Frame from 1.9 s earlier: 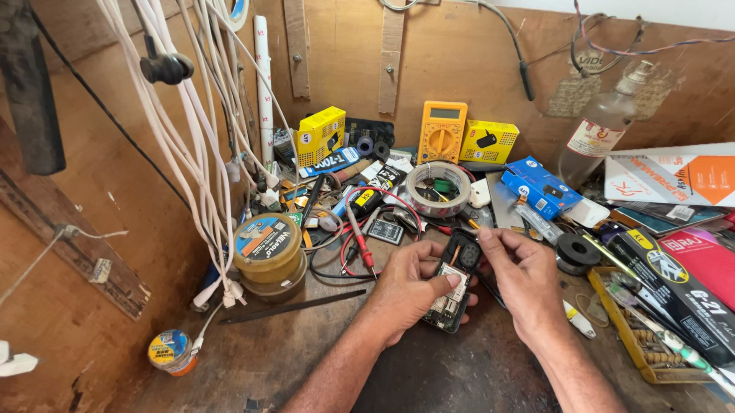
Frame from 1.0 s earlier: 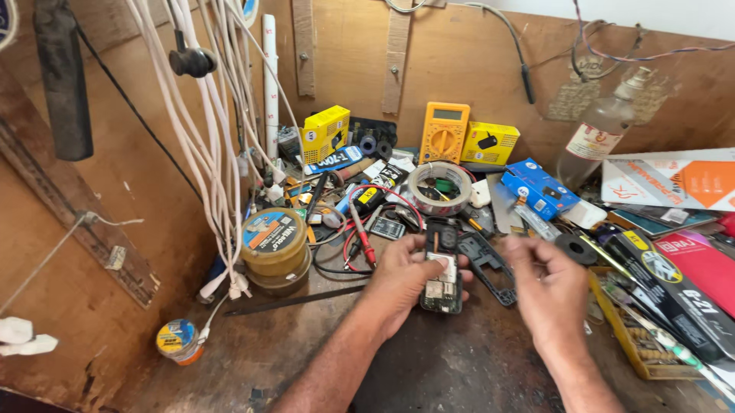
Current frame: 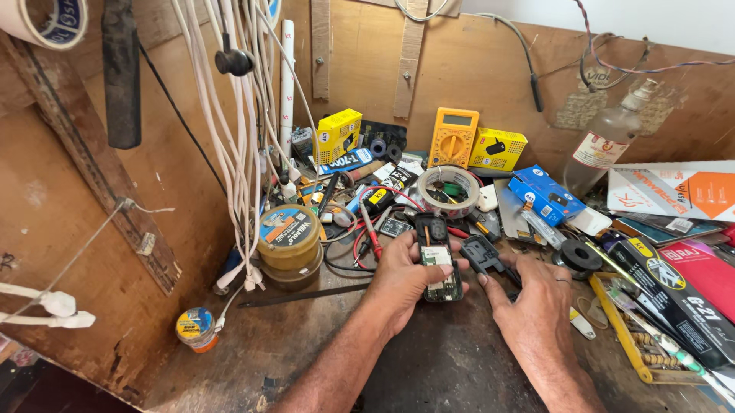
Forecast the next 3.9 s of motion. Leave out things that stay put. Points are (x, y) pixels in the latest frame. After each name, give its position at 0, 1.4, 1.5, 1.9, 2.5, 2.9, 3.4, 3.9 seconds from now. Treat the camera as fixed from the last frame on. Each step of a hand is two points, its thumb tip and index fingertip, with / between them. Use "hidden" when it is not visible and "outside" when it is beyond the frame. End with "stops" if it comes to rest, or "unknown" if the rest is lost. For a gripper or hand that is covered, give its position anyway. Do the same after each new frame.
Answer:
dark grey plastic phone housing frame: (491, 265) (470, 265) (470, 264) (472, 261) (494, 247) (473, 226) (506, 218) (487, 222)
left hand: (450, 268)/(446, 238) (445, 247)/(433, 234) (443, 246)/(431, 235) (439, 236)/(430, 231) (386, 212)/(439, 218) (385, 212)/(437, 219) (386, 213)/(436, 224) (385, 211)/(431, 219)
right hand: (485, 282)/(504, 261) (524, 252)/(472, 265) (509, 256)/(465, 266) (511, 257)/(470, 265) (510, 261)/(495, 257) (481, 252)/(482, 232) (538, 233)/(490, 233) (492, 246)/(486, 234)

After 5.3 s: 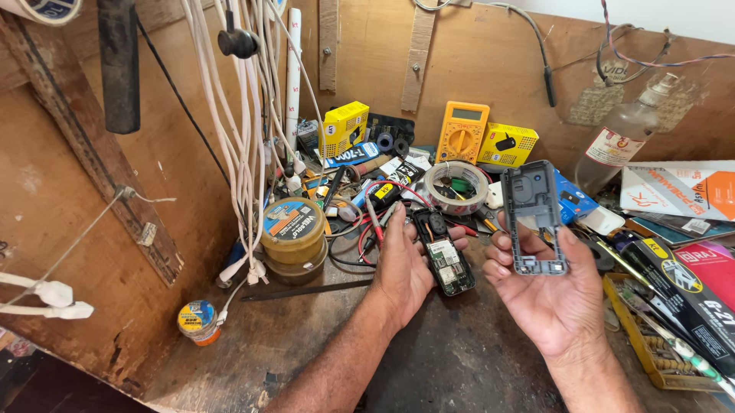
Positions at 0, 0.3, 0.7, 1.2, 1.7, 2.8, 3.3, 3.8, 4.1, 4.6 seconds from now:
dark grey plastic phone housing frame: (534, 218) (506, 220) (460, 230) (450, 244) stops
right hand: (568, 231)/(504, 221) (522, 239)/(503, 232) (457, 255)/(470, 234) (439, 266)/(468, 241) (440, 268)/(465, 240) (446, 264)/(472, 241) (443, 265)/(470, 240) (440, 267)/(466, 241) stops

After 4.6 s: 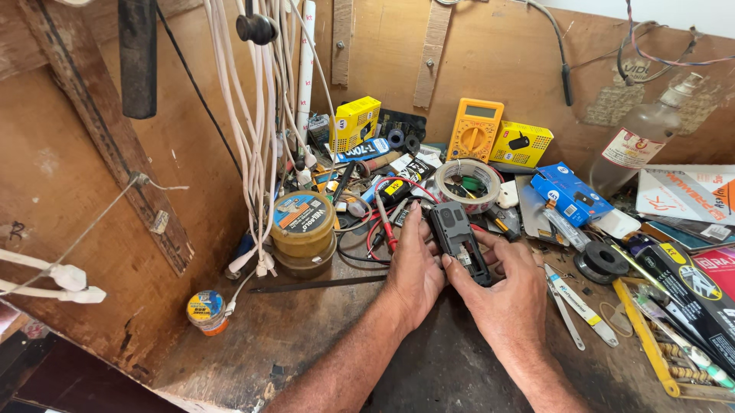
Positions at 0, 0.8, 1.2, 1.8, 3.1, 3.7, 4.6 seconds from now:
left hand: (410, 204)/(455, 210) (418, 207)/(460, 217) (425, 214)/(453, 218) (425, 218)/(452, 215) (423, 219)/(452, 207) (420, 221)/(449, 215) (425, 218)/(452, 208)
right hand: (448, 267)/(474, 235) (447, 257)/(469, 220) (445, 261)/(460, 223) (452, 258)/(469, 217) (448, 261)/(462, 221) (443, 262)/(459, 226) (450, 259)/(465, 220)

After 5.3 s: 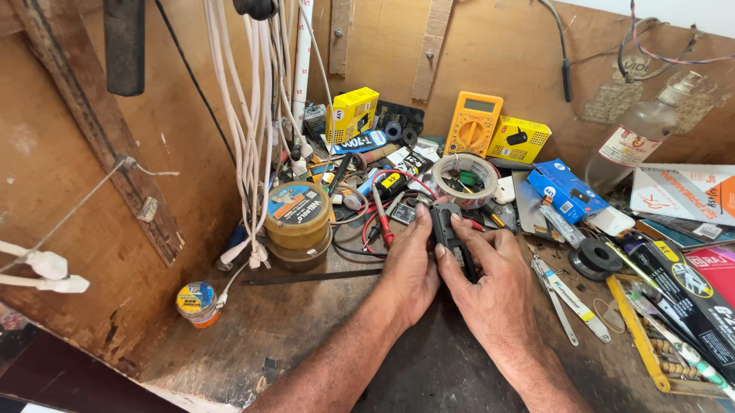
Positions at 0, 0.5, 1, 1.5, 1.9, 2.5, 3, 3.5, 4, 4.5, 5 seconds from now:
black keypad phone body with exposed circuit board: (452, 245) (452, 249) (456, 249) (455, 248) (453, 248) (475, 245) (479, 249) (473, 246) (467, 241) (465, 241) (457, 242)
dark grey plastic phone housing frame: (456, 243) (454, 247) (459, 246) (458, 246) (456, 246) (479, 244) (481, 248) (477, 240) (471, 233) (467, 239) (457, 242)
left hand: (416, 207)/(450, 201) (445, 218)/(456, 218) (433, 207)/(456, 217) (421, 214)/(451, 200) (419, 216)/(448, 203) (450, 221)/(463, 203) (456, 228)/(460, 220) (446, 224)/(450, 209) (438, 217)/(444, 204) (443, 220)/(447, 213) (430, 230)/(434, 203)
right hand: (441, 257)/(455, 221) (440, 263)/(454, 221) (438, 263)/(466, 218) (442, 259)/(454, 217) (442, 261)/(450, 219) (466, 248)/(472, 221) (464, 249)/(476, 230) (467, 259)/(477, 233) (477, 262)/(481, 241) (486, 259)/(484, 237) (466, 271)/(509, 203)

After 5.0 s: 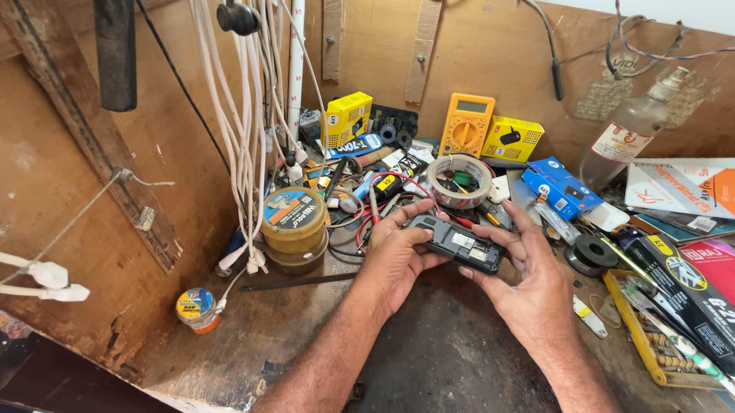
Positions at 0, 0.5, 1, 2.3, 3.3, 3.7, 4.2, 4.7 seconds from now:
black keypad phone body with exposed circuit board: (455, 242) (452, 240) (454, 246) (449, 256) (467, 264) (463, 263) stops
dark grey plastic phone housing frame: (455, 242) (452, 240) (454, 246) (450, 254) (467, 263) (463, 262) stops
left hand: (428, 231)/(431, 204) (428, 232)/(430, 199) (436, 235)/(440, 200) (457, 263)/(464, 226) (466, 266)/(464, 246) (466, 267)/(468, 250) stops
right hand: (464, 270)/(505, 202) (473, 263)/(505, 208) (486, 253)/(500, 223) (513, 238)/(513, 223) (481, 252)/(487, 246) (478, 250)/(482, 246) (472, 251)/(478, 247) (474, 256)/(469, 241)

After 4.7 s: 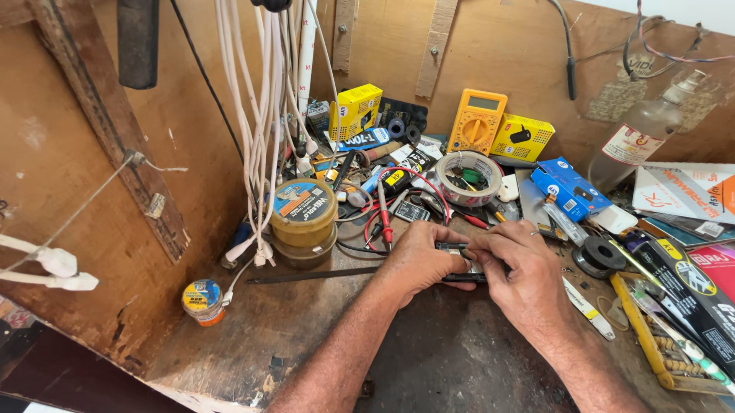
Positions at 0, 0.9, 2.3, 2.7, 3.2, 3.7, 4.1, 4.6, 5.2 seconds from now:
left hand: (470, 266)/(473, 250) (468, 265)/(469, 247) (460, 261)/(464, 239) (454, 263)/(459, 236) (458, 261)/(462, 235) (461, 262)/(468, 241) (465, 259)/(472, 240) (462, 259)/(469, 240) (459, 261)/(466, 241)
right hand: (479, 255)/(475, 239) (491, 261)/(489, 240) (474, 278)/(471, 250) (464, 279)/(465, 251) (479, 262)/(482, 253) (483, 263)/(471, 247) (485, 262)/(471, 241) (485, 262)/(482, 247) (474, 280)/(471, 250)

